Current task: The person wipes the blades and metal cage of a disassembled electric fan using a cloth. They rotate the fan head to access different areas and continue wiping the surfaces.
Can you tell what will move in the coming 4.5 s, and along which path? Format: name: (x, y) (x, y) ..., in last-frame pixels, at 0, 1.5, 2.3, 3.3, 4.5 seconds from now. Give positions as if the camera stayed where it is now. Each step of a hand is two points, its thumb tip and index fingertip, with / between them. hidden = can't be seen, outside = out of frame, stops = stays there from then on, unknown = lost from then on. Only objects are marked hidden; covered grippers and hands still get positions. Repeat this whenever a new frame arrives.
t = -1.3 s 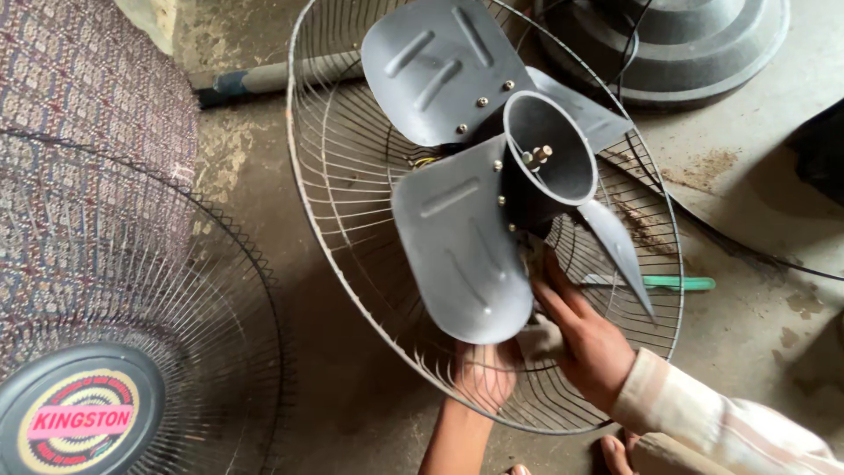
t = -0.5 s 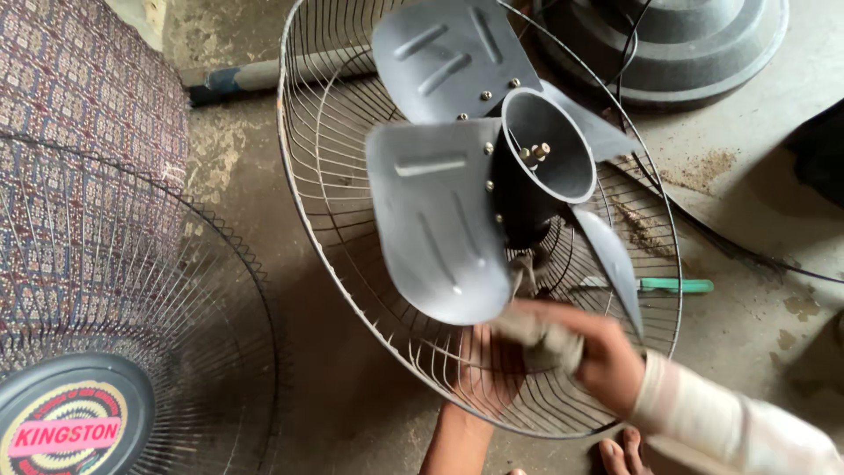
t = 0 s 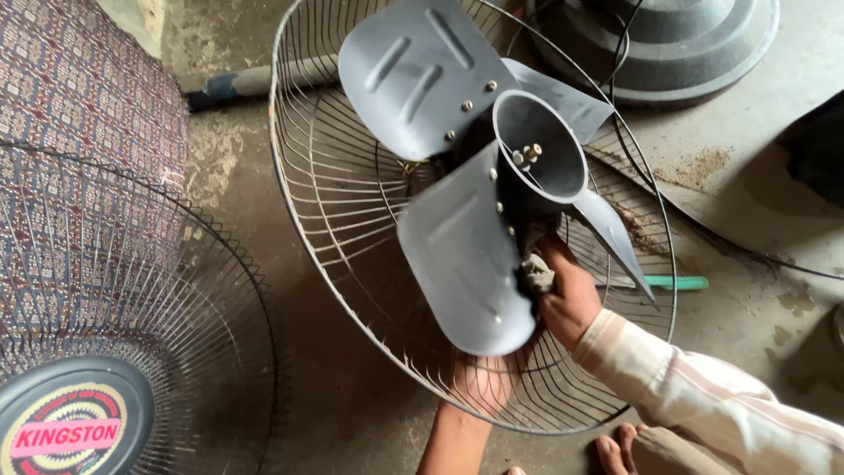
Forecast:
fan head with grey blades and wire cage: (504, 191) (499, 181) (499, 189) (514, 201) (518, 206)
beige cleaning cloth: (535, 268) (488, 261) (468, 255) (434, 316) (480, 348)
left hand: (475, 309)/(504, 285) (287, 260)/(347, 225) (375, 281)/(334, 236) (364, 340)/(335, 284) (379, 350)/(343, 298)
right hand: (550, 285)/(539, 250) (484, 263)/(467, 199) (454, 258)/(456, 242) (431, 361)/(418, 323) (479, 390)/(474, 383)

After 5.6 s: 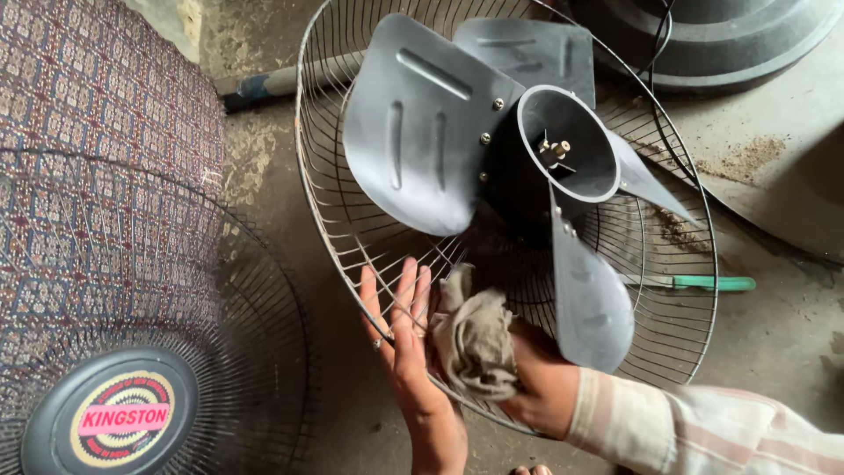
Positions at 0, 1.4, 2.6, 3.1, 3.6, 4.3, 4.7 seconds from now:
fan head with grey blades and wire cage: (530, 191) (536, 199) (531, 208) (534, 206) (531, 201) (536, 201) (528, 173)
beige cleaning cloth: (472, 340) (521, 346) (454, 359) (480, 323) (458, 358) (449, 350) (397, 245)
left hand: (394, 320)/(369, 271) (372, 213)/(325, 179) (365, 210)/(323, 184) (367, 216)/(325, 188) (359, 207)/(324, 183) (357, 188)/(314, 171) (345, 126)/(312, 129)
right hand: (472, 388)/(454, 334) (496, 377)/(490, 360) (478, 391)/(463, 342) (463, 368)/(459, 324) (484, 394)/(444, 352) (454, 367)/(415, 325) (416, 281)/(399, 222)

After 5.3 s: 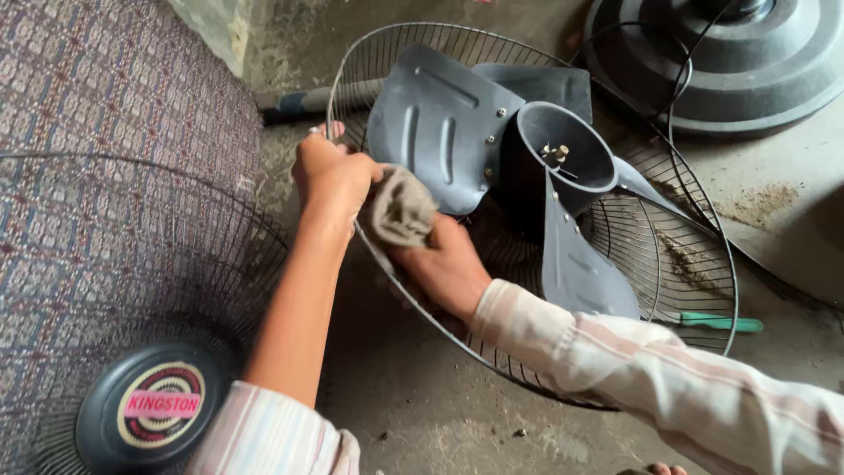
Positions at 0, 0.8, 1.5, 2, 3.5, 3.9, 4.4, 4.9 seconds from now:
beige cleaning cloth: (401, 208) (406, 237) (403, 237) (381, 211) (358, 248) (404, 316) (378, 291) (453, 291)
left hand: (380, 166)/(344, 141) (383, 180)/(332, 140) (385, 169)/(338, 137) (380, 153)/(344, 139) (310, 196)/(331, 168) (315, 175)/(334, 153) (324, 181)/(327, 144) (320, 173)/(331, 143)
right hand: (388, 240)/(380, 222) (387, 260)/(378, 234) (435, 270)/(417, 239) (383, 269)/(354, 220) (367, 274)/(324, 193) (409, 337)/(379, 275) (390, 319)/(359, 254) (493, 290)/(447, 242)

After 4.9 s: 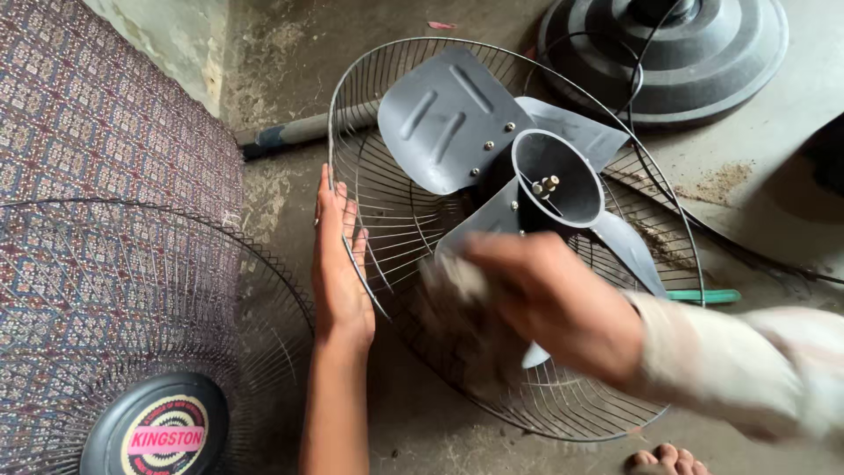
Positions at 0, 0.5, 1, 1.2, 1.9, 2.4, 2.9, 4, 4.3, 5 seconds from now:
fan head with grey blades and wire cage: (530, 224) (527, 224) (525, 227) (525, 228) (520, 228) (519, 227) (526, 227) (519, 206) (518, 218) (531, 224)
beige cleaning cloth: (462, 310) (358, 218) (379, 285) (349, 151) (405, 343) (384, 132) (349, 280) (316, 39) (289, 16) (507, 358)
left hand: (319, 204)/(325, 173) (318, 216)/(330, 182) (324, 219)/(325, 184) (326, 235)/(330, 194) (322, 230)/(322, 186) (317, 246)/(326, 201) (288, 237)/(344, 184) (349, 219)/(334, 185) (328, 215)/(327, 176) (334, 224)/(328, 183)
right hand: (499, 305)/(451, 264) (384, 257)/(385, 216) (402, 282)/(388, 261) (365, 160)/(371, 125) (459, 365)/(464, 352) (373, 60)/(383, 36) (385, 317)/(357, 257) (347, 66)/(335, 44) (297, 81)/(296, 37) (557, 420)/(560, 410)

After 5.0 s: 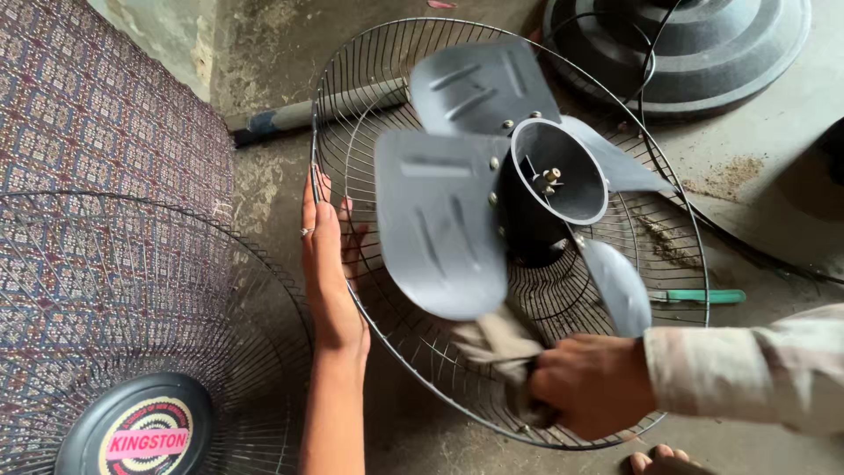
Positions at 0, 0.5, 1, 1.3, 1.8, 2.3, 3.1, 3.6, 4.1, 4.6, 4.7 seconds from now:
fan head with grey blades and wire cage: (527, 215) (527, 209) (527, 212) (525, 215) (524, 229) (524, 229) (504, 211) (497, 194) (500, 202) (490, 194) (492, 195)
beige cleaning cloth: (504, 354) (537, 340) (470, 325) (503, 322) (469, 322) outside (413, 299) (462, 336) (405, 319) (441, 258) (445, 270)
left hand: (320, 215)/(315, 173) (326, 222)/(316, 175) (339, 234)/(315, 191) (327, 234)/(314, 189) (248, 302)/(263, 242) outside/(217, 381) (379, 284)/(390, 253) (400, 343)/(420, 322) (394, 316)/(392, 293) (427, 250)/(443, 227) (437, 249)/(452, 229)
right hand: (554, 418)/(558, 407) (550, 377)/(524, 327) (471, 354)/(464, 301) (494, 342)/(500, 284) (448, 376)/(435, 308) outside/(165, 443) (348, 257)/(296, 242) (325, 233)/(290, 168) (322, 229)/(287, 175) (316, 220)/(273, 167) (311, 217)/(267, 166)

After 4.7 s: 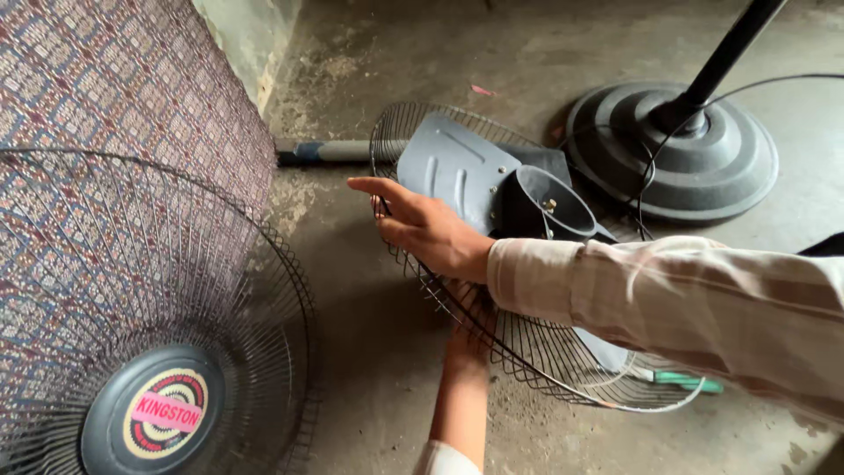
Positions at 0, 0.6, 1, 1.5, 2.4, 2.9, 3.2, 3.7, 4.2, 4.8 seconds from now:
beige cleaning cloth: (461, 308) (476, 378) (484, 348) (493, 314) (498, 308) (491, 317) (432, 295) (509, 309) (466, 271) (458, 273)
left hand: (457, 288)/(472, 273) (431, 341)/(446, 330) (456, 283)/(456, 273) (469, 265)/(489, 267) (467, 303)/(481, 285) (446, 306)/(452, 287) (408, 302)/(410, 283) (509, 341)/(509, 312) (459, 278)/(480, 263) (464, 286)/(462, 270)
right hand: (380, 229)/(352, 181) (377, 211)/(350, 183) (383, 223)/(355, 190) (390, 244)/(352, 205) (392, 236)/(356, 202) (395, 245)/(357, 208) (398, 242)/(362, 207) (398, 229)/(361, 195) (393, 224)/(359, 195) (387, 227)/(357, 190)

